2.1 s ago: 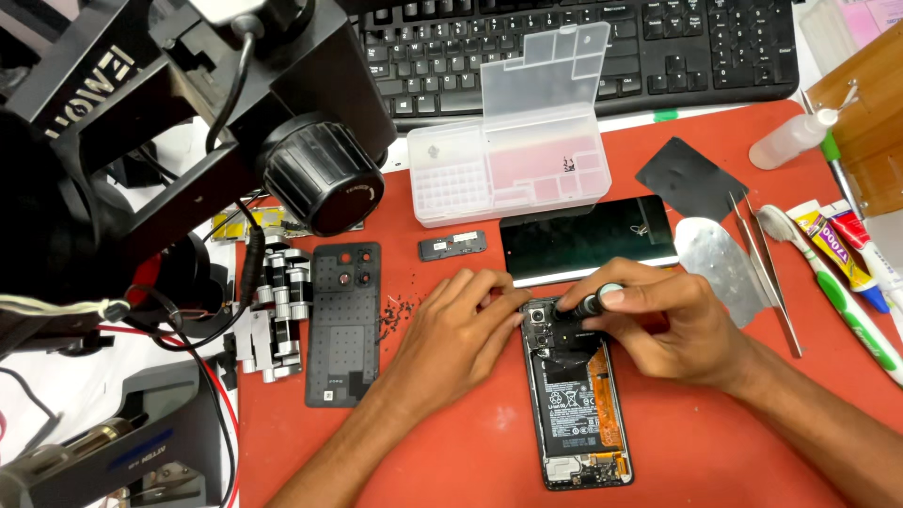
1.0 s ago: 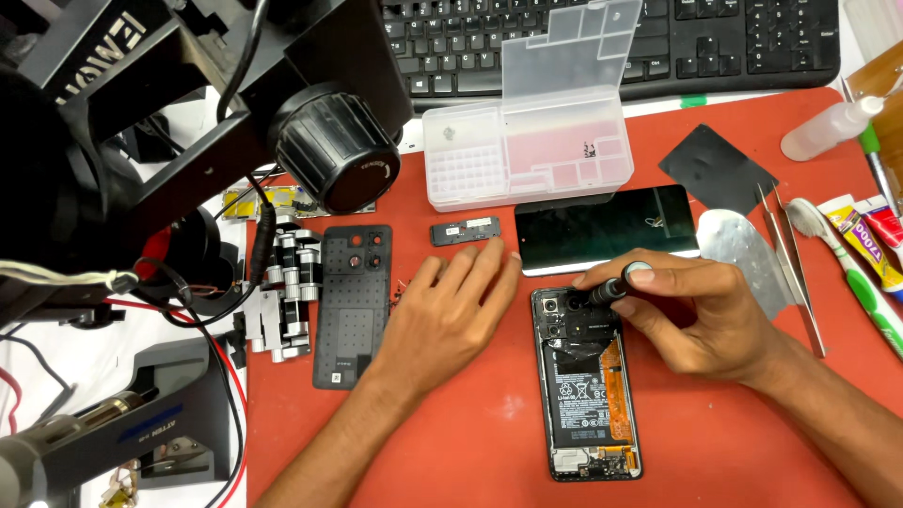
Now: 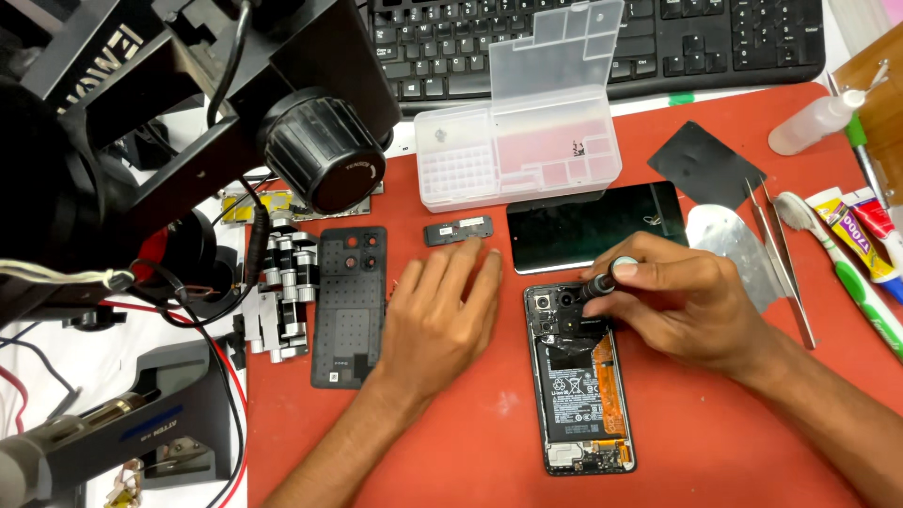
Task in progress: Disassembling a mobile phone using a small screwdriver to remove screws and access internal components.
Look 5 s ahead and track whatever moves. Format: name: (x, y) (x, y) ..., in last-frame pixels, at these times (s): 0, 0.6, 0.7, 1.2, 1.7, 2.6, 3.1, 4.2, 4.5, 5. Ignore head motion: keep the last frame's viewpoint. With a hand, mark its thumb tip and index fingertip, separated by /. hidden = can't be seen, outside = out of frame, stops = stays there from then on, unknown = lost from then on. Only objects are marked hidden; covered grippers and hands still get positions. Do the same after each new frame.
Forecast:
left hand: (489, 267)/(493, 258) (504, 300)/(521, 286) (504, 303)/(523, 284) (547, 382)/(541, 284) (481, 278)/(500, 274) (552, 334)/(531, 291) (554, 389)/(551, 281) (546, 410)/(551, 283) (542, 399)/(544, 281) (540, 398)/(544, 282)
right hand: (597, 311)/(619, 271) (595, 317)/(627, 264) (607, 304)/(624, 268) (601, 307)/(624, 258) (602, 304)/(625, 261) (604, 314)/(620, 260) (607, 300)/(616, 266) (611, 297)/(603, 280) (609, 306)/(617, 275) (606, 308)/(605, 278)

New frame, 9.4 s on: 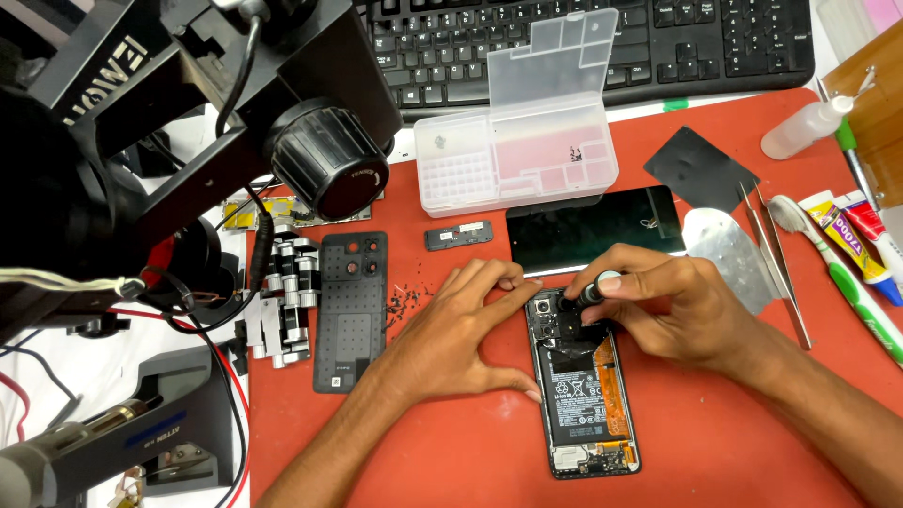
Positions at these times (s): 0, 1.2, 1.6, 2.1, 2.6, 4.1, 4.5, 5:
small dark precision screwdriver: (594, 292) (594, 290) (596, 290) (596, 290) (600, 291) (631, 98) (626, 101) (637, 93)
right hand: (605, 298)/(599, 287) (596, 314)/(609, 283) (593, 320)/(607, 283) (590, 331)/(607, 286) (588, 325)/(623, 283) (602, 101)/(687, 60) (599, 105)/(676, 62) (609, 98)/(693, 53)

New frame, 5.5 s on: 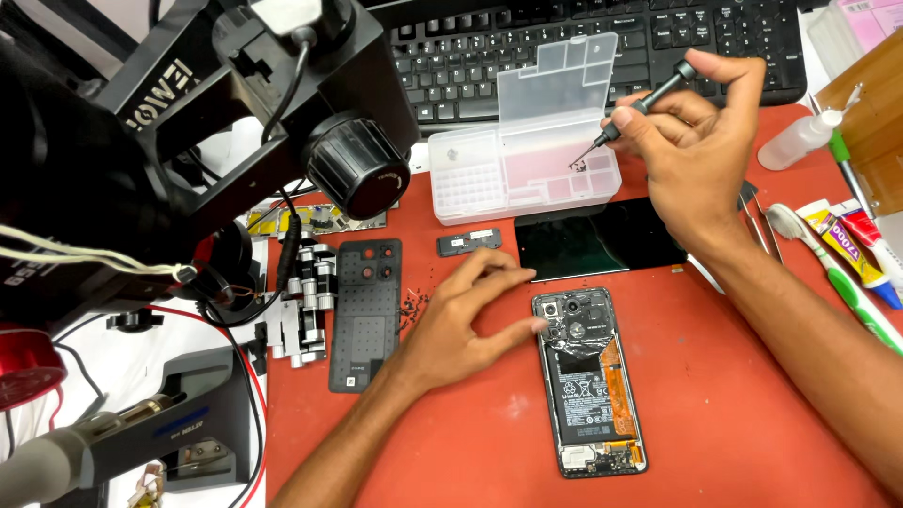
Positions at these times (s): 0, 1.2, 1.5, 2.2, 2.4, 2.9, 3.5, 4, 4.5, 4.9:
small dark precision screwdriver: (636, 111) (636, 108) (637, 109) (642, 106) (650, 102) (670, 100) (661, 105) (640, 182) (653, 188) (656, 189)
tiny black screw: (570, 167) (571, 162) (568, 163) (571, 162) (572, 159) (566, 159) (564, 165) (568, 233) (571, 236) (573, 243)
left hand: (542, 324)/(537, 274) (569, 165)/(567, 161) (564, 163)/(565, 160) (574, 165)/(566, 166) (560, 162)/(565, 162) (552, 163)/(570, 173) (553, 170)/(572, 181) (554, 228)/(555, 222) (564, 243)/(578, 238) (569, 251)/(574, 248)
right hand: (621, 110)/(689, 74) (621, 102)/(688, 72) (626, 99)/(692, 71) (630, 97)/(699, 66) (642, 90)/(709, 62) (657, 97)/(754, 60) (647, 102)/(740, 67) (648, 174)/(689, 145) (659, 182)/(701, 152) (661, 184)/(706, 154)

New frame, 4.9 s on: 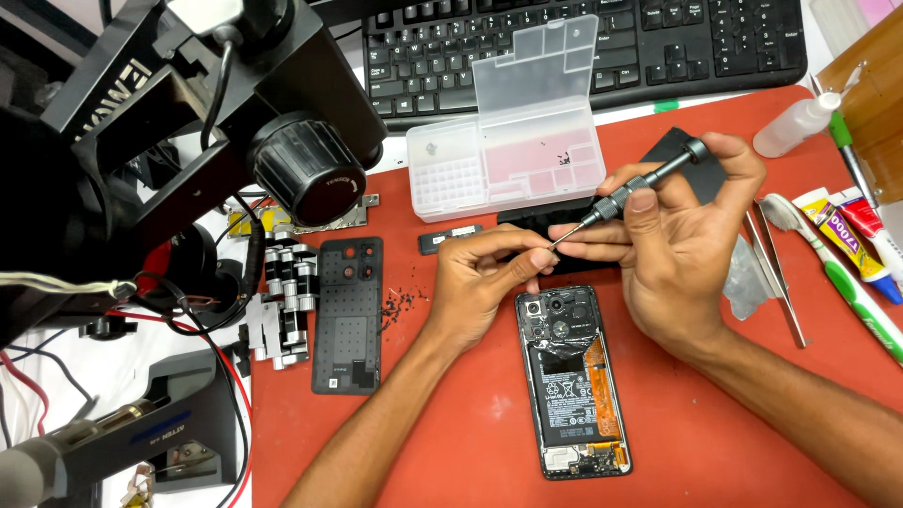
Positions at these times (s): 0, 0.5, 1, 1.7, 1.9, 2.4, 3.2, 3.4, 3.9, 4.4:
small dark precision screwdriver: (634, 189) (634, 192) (638, 201) (637, 205) (636, 204) (637, 216) (629, 277) (627, 279) (623, 287) (616, 302)
left hand: (547, 254)/(553, 251) (546, 255)/(552, 249) (546, 252)/(552, 247) (545, 248)/(551, 247) (547, 254)/(550, 242) (527, 243)/(536, 242) (560, 359)/(535, 292) (561, 370)/(531, 295) (544, 393)/(542, 288) (542, 368)/(520, 285)
right hand: (639, 184)/(686, 151) (631, 192)/(691, 158) (632, 208)/(698, 172) (637, 215)/(701, 179) (635, 209)/(701, 176) (629, 223)/(686, 185) (625, 293)/(663, 257) (622, 292)/(660, 259) (615, 308)/(646, 267) (613, 319)/(639, 297)

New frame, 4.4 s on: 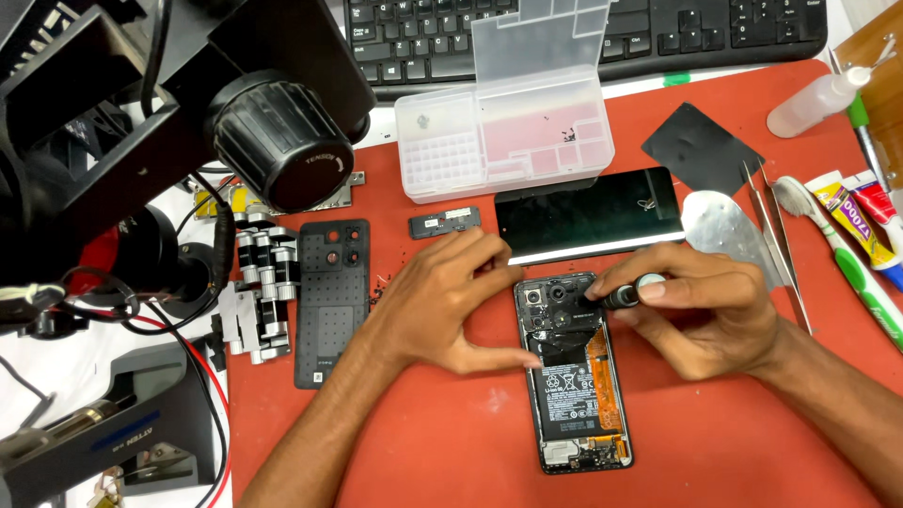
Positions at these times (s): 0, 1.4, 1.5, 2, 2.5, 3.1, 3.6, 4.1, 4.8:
left hand: (545, 366)/(521, 275) (569, 335)/(555, 250) (576, 365)/(569, 257) (556, 426)/(571, 274) (552, 423)/(569, 285) (310, 252)/(450, 240) (300, 208)/(403, 210) (551, 315)/(533, 290) (567, 371)/(573, 283)
right hand: (620, 312)/(655, 293) (627, 327)/(660, 283) (644, 304)/(653, 285) (625, 325)/(646, 300) (620, 335)/(647, 291) (634, 301)/(645, 288) (638, 309)/(647, 291) (642, 299)/(644, 297) (620, 324)/(646, 288)

